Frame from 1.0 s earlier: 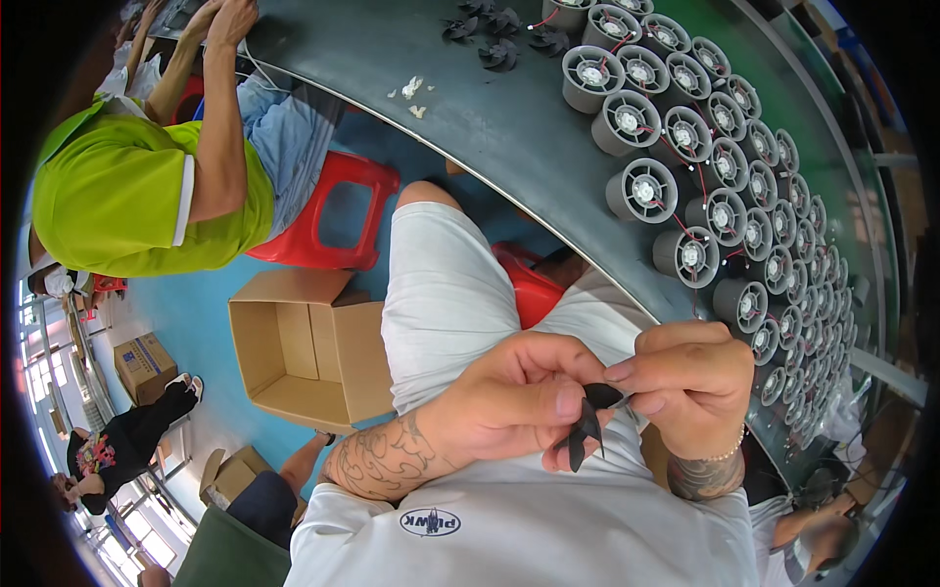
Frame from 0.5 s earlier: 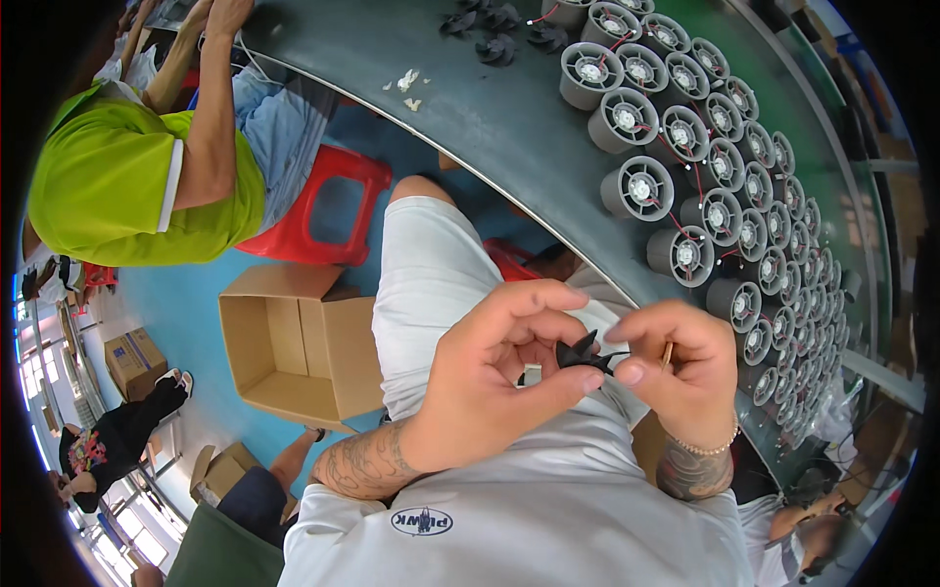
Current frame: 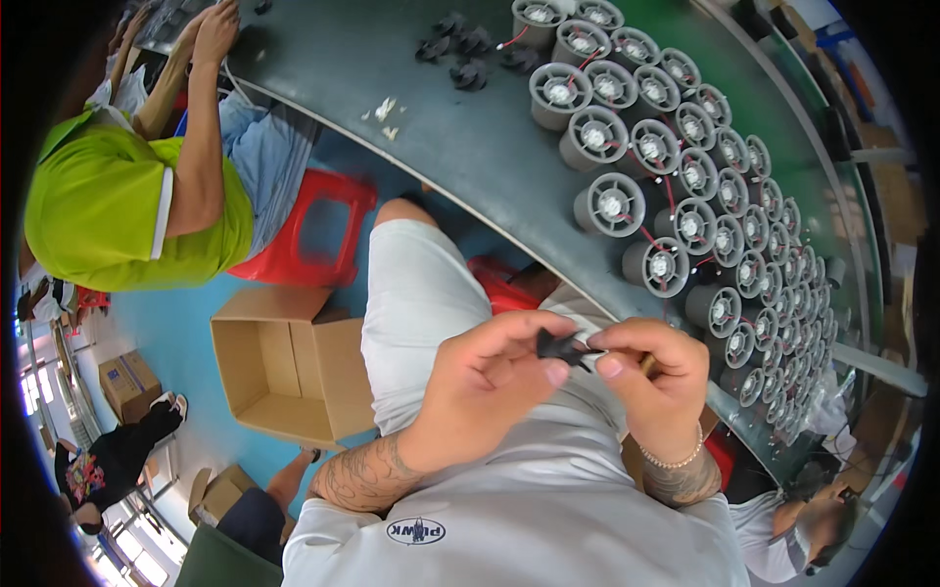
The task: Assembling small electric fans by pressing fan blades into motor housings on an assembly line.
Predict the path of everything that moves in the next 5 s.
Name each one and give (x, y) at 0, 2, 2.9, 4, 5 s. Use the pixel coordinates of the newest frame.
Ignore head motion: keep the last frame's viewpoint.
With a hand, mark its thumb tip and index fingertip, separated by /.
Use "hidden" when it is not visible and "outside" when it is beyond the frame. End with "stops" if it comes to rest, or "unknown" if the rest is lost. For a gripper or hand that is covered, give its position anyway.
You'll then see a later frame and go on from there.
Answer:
black fan blade: (562, 349) (558, 339) (491, 330) (498, 315) (502, 347)
gray motor housing: (611, 204) (612, 300) (568, 236) (527, 268) (519, 301)
left hand: (553, 374)/(561, 320) (548, 356)/(528, 302) (508, 343)/(498, 275) (516, 344)/(502, 275) (521, 369)/(505, 292)
right hand: (599, 360)/(605, 334) (642, 290)/(604, 256) (577, 254)/(567, 225) (546, 286)/(534, 260) (542, 312)/(530, 297)

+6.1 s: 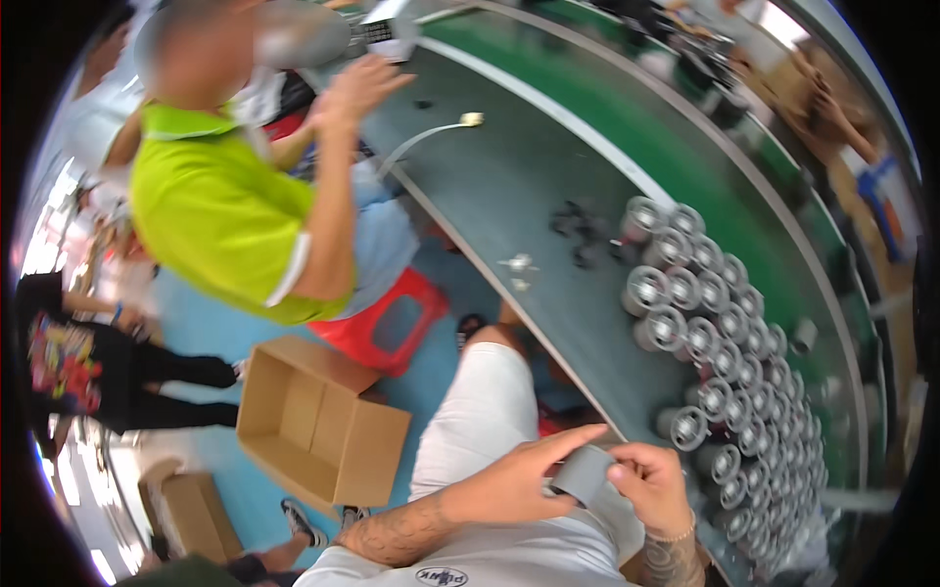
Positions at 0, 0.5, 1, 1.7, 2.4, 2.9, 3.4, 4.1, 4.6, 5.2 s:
small wooden-handled tool: hidden (791, 385) (831, 286) (817, 367) (689, 402) (827, 342) (834, 359) (613, 413) (841, 404) (824, 442)
gray motor housing: (583, 474) (740, 380) (682, 153) stops
gray motor housing: (803, 335) (803, 335) (803, 335) (720, 339) (583, 340) (630, 301) stops
gray motor housing: hidden (816, 375) (816, 375) (810, 371) (685, 408) (672, 370) stops
gray motor housing: hidden (838, 410) (838, 410) (838, 410) hidden hidden (824, 371) (653, 371) (626, 336) (633, 340)
left hand: (574, 503)/(604, 428) (584, 470)/(613, 423) (601, 421)/(613, 385) (794, 322)/(790, 312) (578, 364)/(574, 338) (612, 383)/(595, 327) (621, 386)/(601, 329) (542, 358)/(540, 338) (585, 355)/(575, 332) (580, 366)/(576, 326)
right hand: (605, 472)/(604, 462) (763, 381)/(763, 381) (820, 295)/(824, 297) (811, 369)/(811, 372) (698, 408)/(707, 395) (818, 351)/(823, 348) (829, 367)/(832, 369) (632, 411)/(644, 402) (836, 411)/(841, 411) (804, 446)/(812, 442)

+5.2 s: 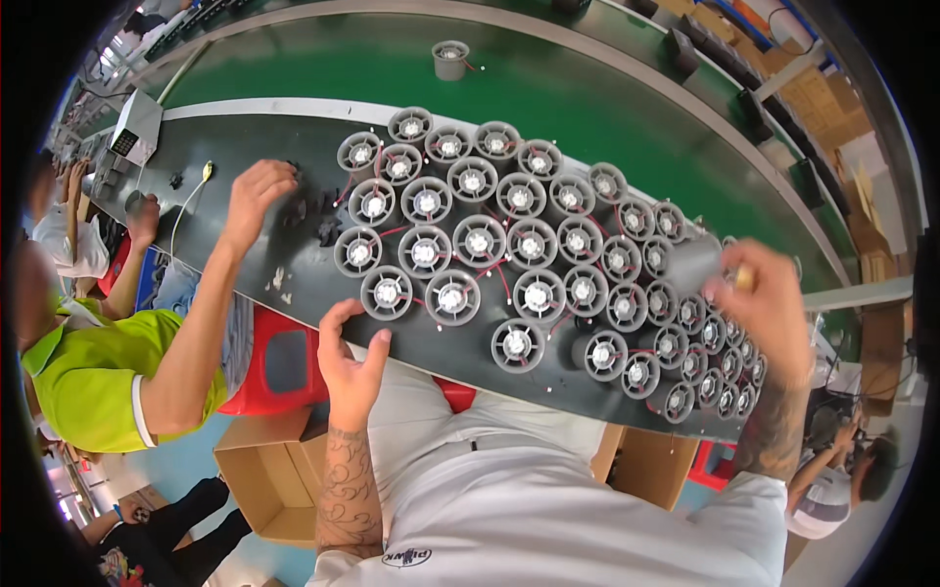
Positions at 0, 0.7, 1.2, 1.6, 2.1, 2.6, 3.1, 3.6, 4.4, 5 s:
small wooden-handled tool: (743, 276) (574, 422) (538, 443) (478, 430) (433, 408) (414, 427) (450, 441) (438, 437) (454, 461) (439, 448)
gray motor housing: (690, 267) (555, 374) (551, 381) stops
black fan blade: hidden hidden (307, 259) (317, 373) (320, 406) (365, 452) (412, 464) (400, 451) stops
left hand: (383, 335)/(353, 303) (324, 254)/(318, 215) (306, 265)/(301, 247) (298, 384)/(319, 347) (311, 420)/(322, 374) (344, 444)/(356, 418) (393, 447)/(427, 431) (384, 459)/(412, 426) (420, 479)/(402, 456) (401, 472)/(412, 423)
right hand: (713, 293)/(725, 281) (569, 411)/(570, 385) (528, 450)/(524, 434) (479, 429)/(479, 430) (436, 405)/(444, 411) (393, 439)/(389, 401) (414, 459)/(425, 452) (446, 436)/(440, 430) (430, 467)/(441, 470) (452, 438)/(455, 445)

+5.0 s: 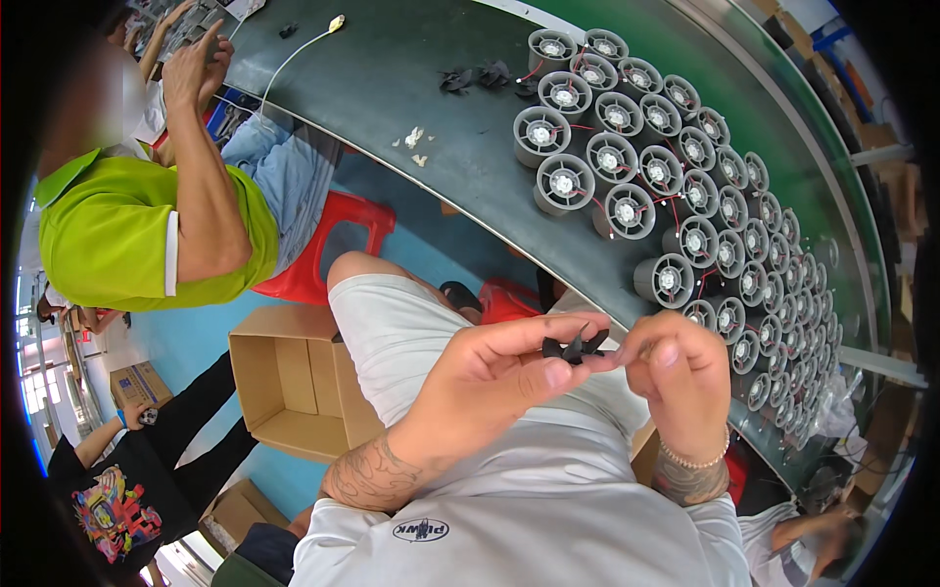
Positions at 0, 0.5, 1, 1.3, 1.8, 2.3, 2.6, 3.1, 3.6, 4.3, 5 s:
small wooden-handled tool: (620, 354) (625, 378) (637, 384) (642, 388) (647, 390) (647, 392) (646, 392) (645, 392) (627, 390) (661, 356) (656, 369)
black fan blade: (574, 348) (580, 367) (583, 372) (584, 374) (585, 378) (586, 383) (587, 383) (586, 384) (579, 379) (591, 372) (586, 370)
left hand: (572, 375)/(589, 320) (578, 402)/(584, 345) (583, 397)/(577, 354) (584, 400)/(576, 360) unknown
right hand: (651, 341)/(632, 356) (610, 378)/(611, 386) (606, 386)/(612, 392) (606, 389)/(612, 393) (610, 395)/(609, 399) (610, 395)/(610, 400) (611, 400)/(613, 407) (611, 402)/(610, 405) (613, 395)/(616, 404) (626, 368)/(625, 344) (627, 364)/(628, 356)

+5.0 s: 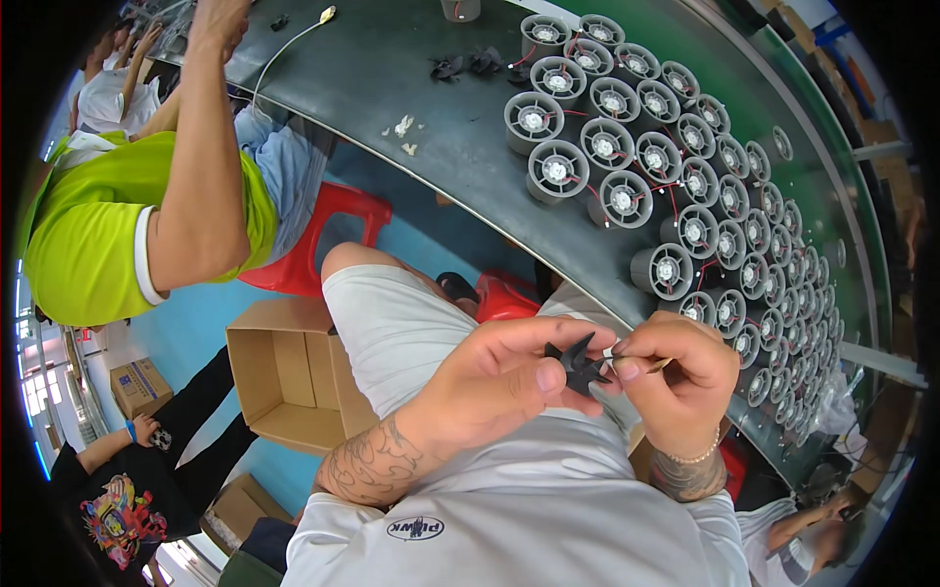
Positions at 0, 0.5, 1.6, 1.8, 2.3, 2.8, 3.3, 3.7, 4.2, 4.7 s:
small wooden-handled tool: (652, 364) (621, 372) (651, 365) (657, 366) (676, 340) (681, 353) (665, 357) (684, 347) (686, 269) (660, 289)
black fan blade: (577, 365) (585, 356) (580, 368) (579, 366) (606, 335) (608, 332) (467, 210) (482, 180) (494, 223) (503, 239)
gray motor housing: (664, 270) (664, 270) (664, 270) (664, 270) (664, 270) (664, 270) (664, 270) (664, 270) (664, 270) (647, 282)
left hand: (556, 370)/(603, 332) (582, 399)/(590, 351) (579, 391)/(599, 349) (576, 393)/(604, 357) (559, 367)/(564, 298) (543, 338)/(554, 295) (468, 219)/(469, 199) (487, 188)/(486, 174) (496, 231)/(497, 222) (504, 247)/(506, 241)
right hand: (621, 358)/(622, 351) (614, 370)/(621, 373) (616, 373)/(617, 353) (613, 371)/(613, 357) (634, 331)/(645, 327) (632, 334)/(644, 330) (624, 345)/(630, 316) (656, 340)/(670, 316) (658, 302)/(697, 256) (647, 322)/(668, 264)

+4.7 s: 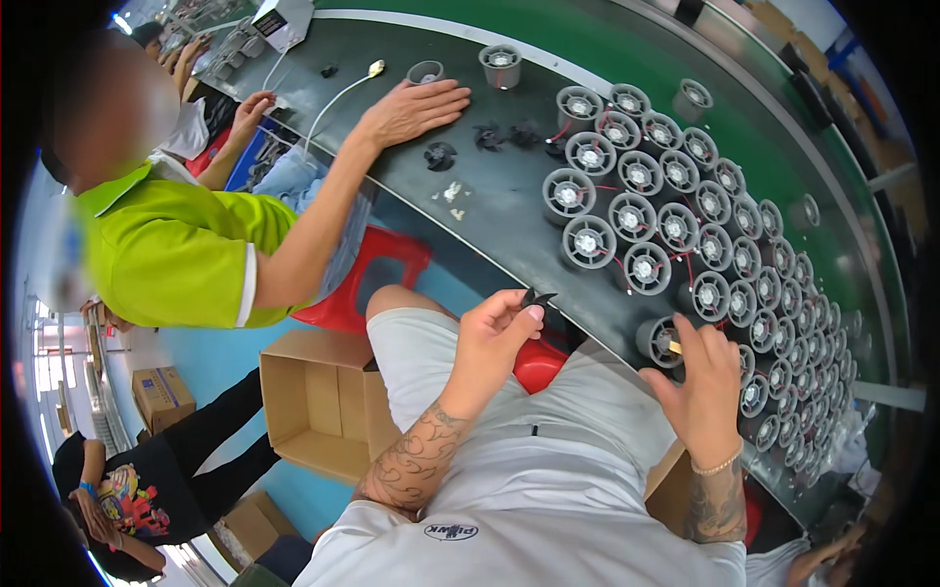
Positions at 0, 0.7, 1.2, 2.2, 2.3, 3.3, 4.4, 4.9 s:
small wooden-handled tool: (674, 346) (708, 330) (694, 322) (696, 318) (799, 236) hidden hidden hidden
black fan blade: (538, 301) (613, 403) (654, 420) hidden hidden hidden hidden hidden
gray motor housing: (662, 340) (663, 368) (669, 379) (564, 319) (438, 200) (608, 28) hidden hidden
gray motor housing: (803, 211) (803, 211) (803, 211) (803, 211) (803, 211) (870, 247) hidden hidden
gray motor housing: hidden hidden hidden hidden hidden (840, 256) (840, 256) (820, 243)
gray motor housing: hidden hidden hidden hidden hidden hidden (909, 319) (840, 271)
left hand: (538, 308)/(540, 302) (605, 412)/(620, 380) (618, 414)/(630, 398) (537, 352)/(550, 288) (424, 213)/(424, 185) (630, 29)/(621, 12) unknown
right hand: (662, 375)/(682, 324) (710, 390)/(667, 322) (733, 371)/(651, 326) (690, 338)/(659, 297) (763, 236)/(757, 210) (861, 271)/(872, 260) unknown

